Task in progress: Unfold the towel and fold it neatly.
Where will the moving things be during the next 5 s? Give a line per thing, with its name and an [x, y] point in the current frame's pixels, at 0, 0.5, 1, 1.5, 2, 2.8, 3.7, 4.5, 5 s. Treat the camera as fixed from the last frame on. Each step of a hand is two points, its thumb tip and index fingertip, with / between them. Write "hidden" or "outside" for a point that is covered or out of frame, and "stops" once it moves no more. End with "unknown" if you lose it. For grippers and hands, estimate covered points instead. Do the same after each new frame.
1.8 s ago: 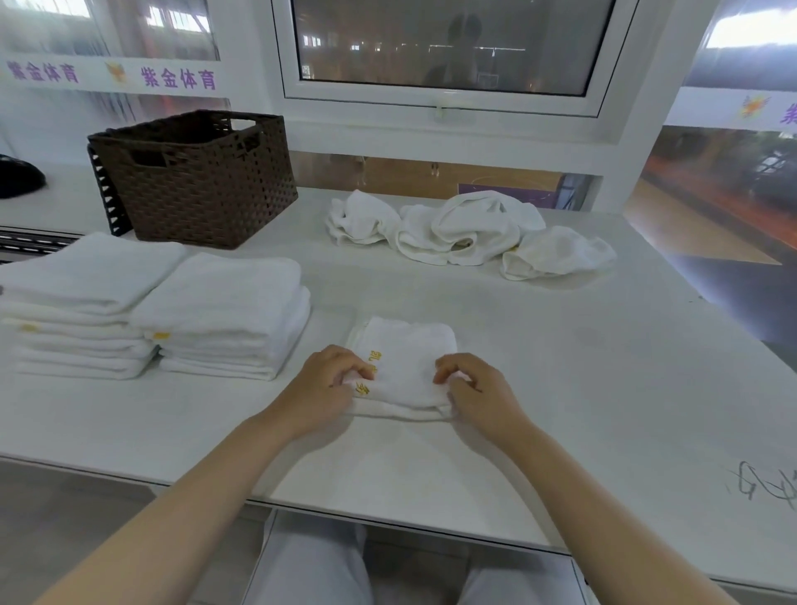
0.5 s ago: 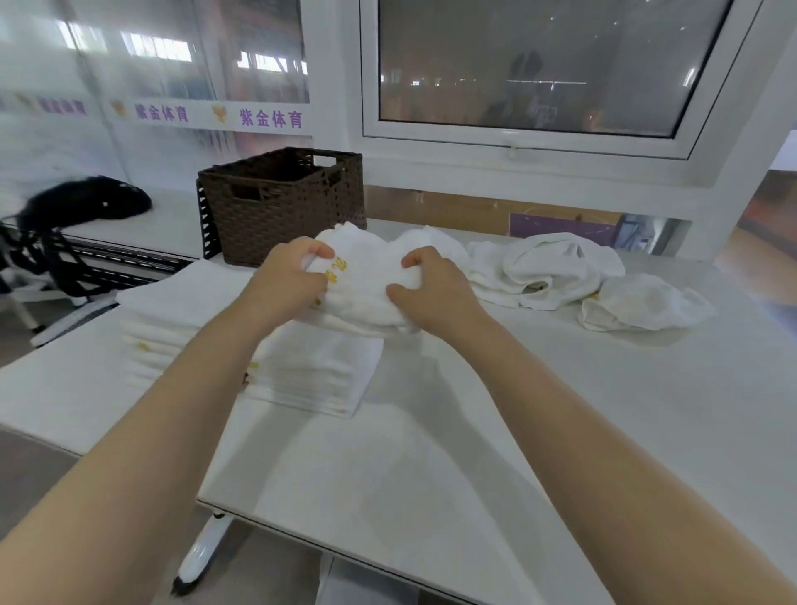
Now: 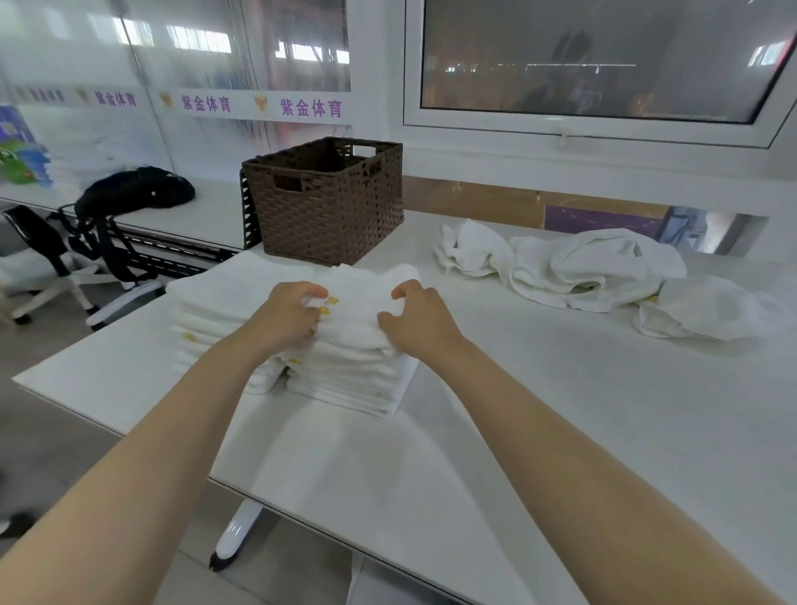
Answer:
white towel with gold lettering: [710, 311] [710, 311] [710, 311] [710, 311] [710, 311] [710, 311] [706, 313] [700, 323] [669, 350]
left hand: [313, 308]/[327, 292] [316, 314]/[331, 301] [353, 317]/[357, 298] [358, 327]/[360, 307] [467, 329]/[465, 300] [611, 378]/[598, 350] [611, 333]/[606, 293] [624, 326]/[622, 325] [586, 378]/[617, 373]
right hand: [382, 311]/[396, 292] [390, 315]/[404, 306] [381, 324]/[386, 301] [389, 333]/[392, 311] [509, 392]/[513, 362] [651, 390]/[659, 370] [647, 326]/[640, 310] [668, 318]/[660, 310] [655, 410]/[650, 402]

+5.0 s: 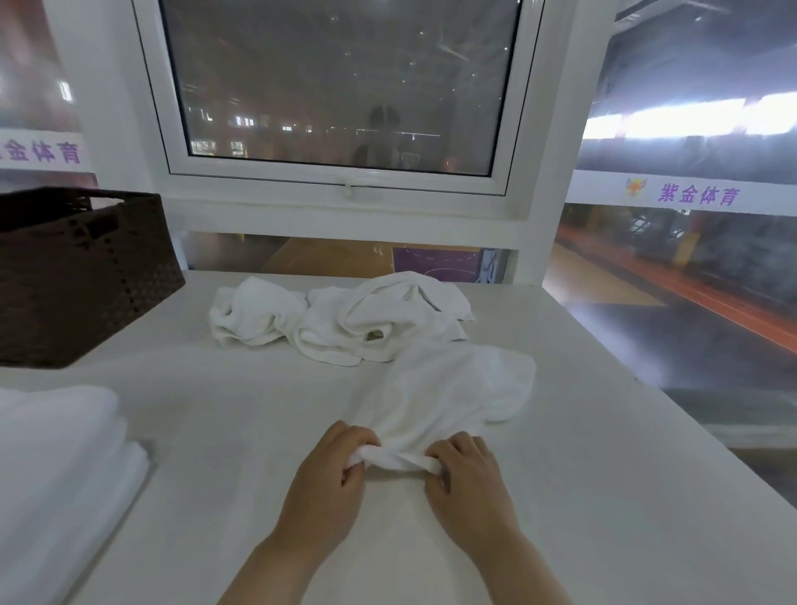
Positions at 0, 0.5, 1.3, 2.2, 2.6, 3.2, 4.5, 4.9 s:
white towel with gold lettering: [442, 399] [404, 465] [413, 502] [451, 553] [423, 553] [419, 561] [429, 571] [431, 562]
left hand: [354, 464]/[381, 452] [252, 544]/[272, 512] [243, 538]/[239, 546] [411, 566]/[414, 514] [276, 525]/[261, 490] [282, 526]/[288, 477] [368, 529]/[379, 529] [375, 544]/[379, 539]
right hand: [435, 477]/[430, 467] [508, 556]/[497, 505] [563, 550]/[542, 517] outside/[509, 567] [520, 578]/[541, 529] [513, 571]/[526, 551] [385, 540]/[390, 534] [390, 545]/[382, 526]

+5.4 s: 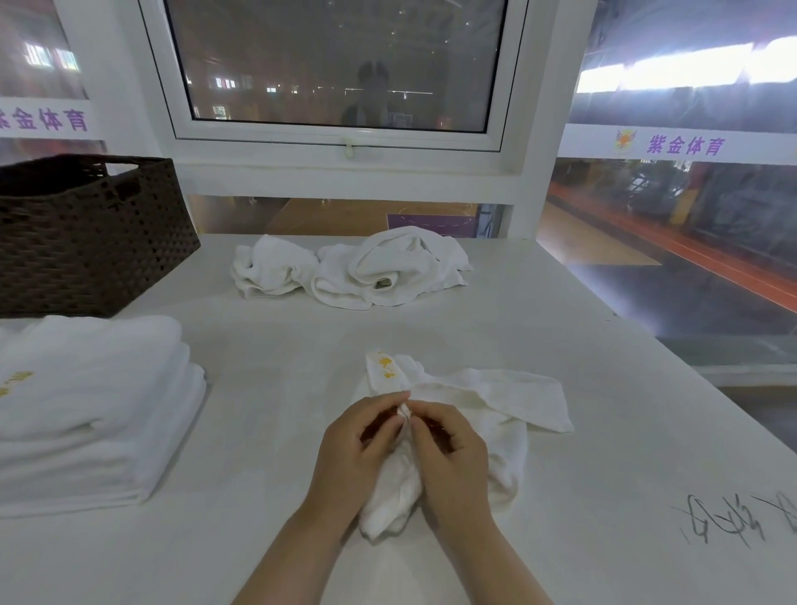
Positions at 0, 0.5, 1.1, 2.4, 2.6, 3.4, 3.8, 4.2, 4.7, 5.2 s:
white towel with gold lettering: [442, 430] [418, 450] [394, 388] [395, 316] [406, 393] [378, 364] [386, 365] [382, 396] [382, 406] [381, 405]
left hand: [398, 420]/[409, 392] [398, 375]/[402, 375] [241, 147]/[243, 159] outside [59, 75]/[85, 87] [240, 255]/[248, 257] [267, 267]/[275, 269] [250, 340]/[259, 336] [244, 439]/[258, 434] [324, 383]/[336, 374]
right hand: [412, 422]/[407, 406] [454, 408]/[435, 403] [576, 330]/[527, 326] outside [773, 41]/[788, 78] [505, 251]/[505, 262] [495, 264]/[490, 271] [513, 352]/[505, 353] [508, 443]/[498, 443] [428, 376]/[418, 368]

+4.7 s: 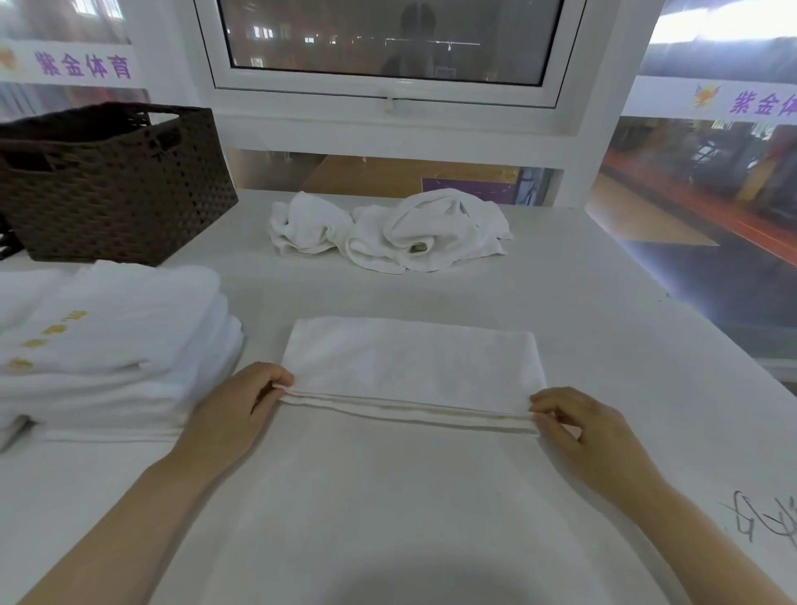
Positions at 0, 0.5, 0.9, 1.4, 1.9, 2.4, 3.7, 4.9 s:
white towel with gold lettering: [413, 372] [412, 371] [411, 372] [408, 375] [411, 381] [402, 367] [346, 367] [358, 380]
left hand: [278, 391]/[291, 388] [356, 344]/[368, 336] [395, 353]/[389, 324] [332, 348]/[316, 318] [306, 350]/[314, 335] [297, 333]/[310, 328] [283, 315]/[310, 320] [322, 347]/[327, 321]
right hand: [541, 420]/[531, 419] [462, 345]/[452, 337] [418, 356]/[439, 326] [487, 360]/[511, 336] [519, 380]/[544, 402] [481, 284]/[506, 302] [343, 322]/[342, 304] [375, 331]/[368, 319]

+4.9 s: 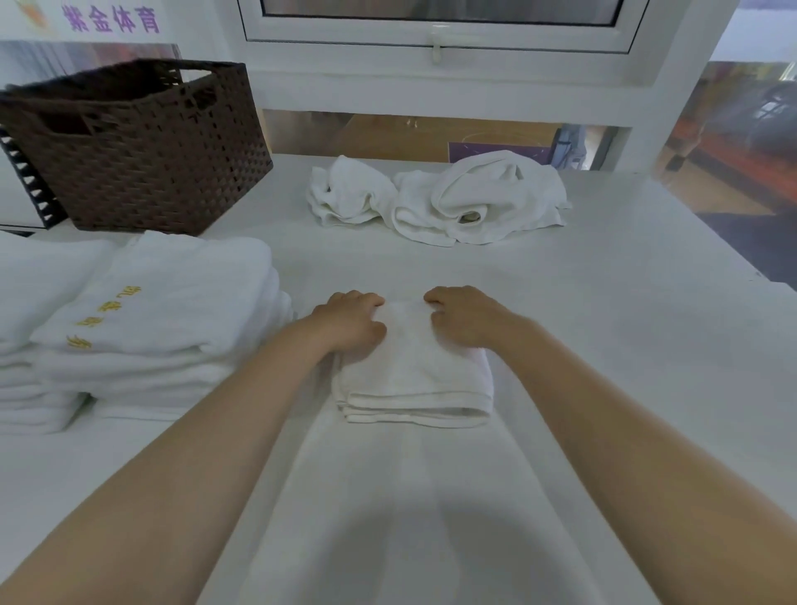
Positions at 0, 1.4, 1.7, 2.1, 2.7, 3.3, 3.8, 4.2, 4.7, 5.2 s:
white towel with gold lettering: [413, 362] [414, 342] [411, 370] [400, 367] [354, 361] [345, 367] [367, 361] stops
left hand: [378, 326]/[380, 298] [332, 393]/[366, 375] [342, 376]/[370, 388] [401, 359]/[399, 326] [344, 361]/[352, 322] [415, 322]/[411, 294] [439, 284]/[422, 283] [438, 242]/[433, 250] [440, 241]/[439, 250] [455, 246]/[450, 254]
right hand: [436, 311]/[425, 297] [478, 401]/[449, 373] [472, 369]/[463, 367] [427, 378]/[422, 337] [371, 373]/[373, 334] [462, 341]/[467, 325] [470, 289]/[474, 273] [478, 275]/[476, 260] [482, 276]/[483, 254] [491, 276]/[497, 243]

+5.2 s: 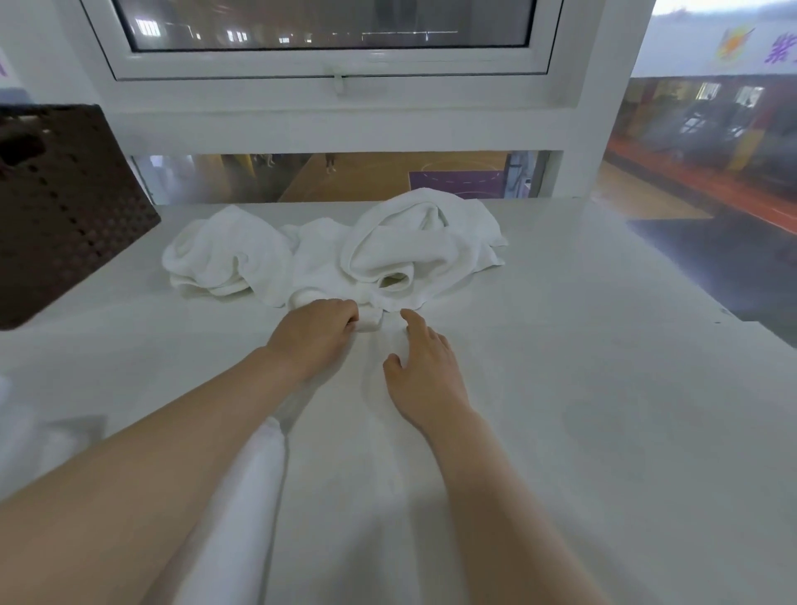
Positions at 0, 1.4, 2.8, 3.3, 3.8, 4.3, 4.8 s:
white towel with gold lettering: [321, 268] [401, 503] outside [387, 600] [401, 603] outside outside
left hand: [351, 315]/[345, 327] outside [495, 557]/[490, 479] [338, 449]/[361, 407] [414, 486]/[431, 474] [429, 478]/[474, 458] [464, 529]/[445, 559]
right hand: [396, 356]/[403, 308] [529, 589]/[506, 591] outside/[475, 597] outside/[477, 603] [522, 598]/[495, 588] outside [531, 583]/[524, 583]

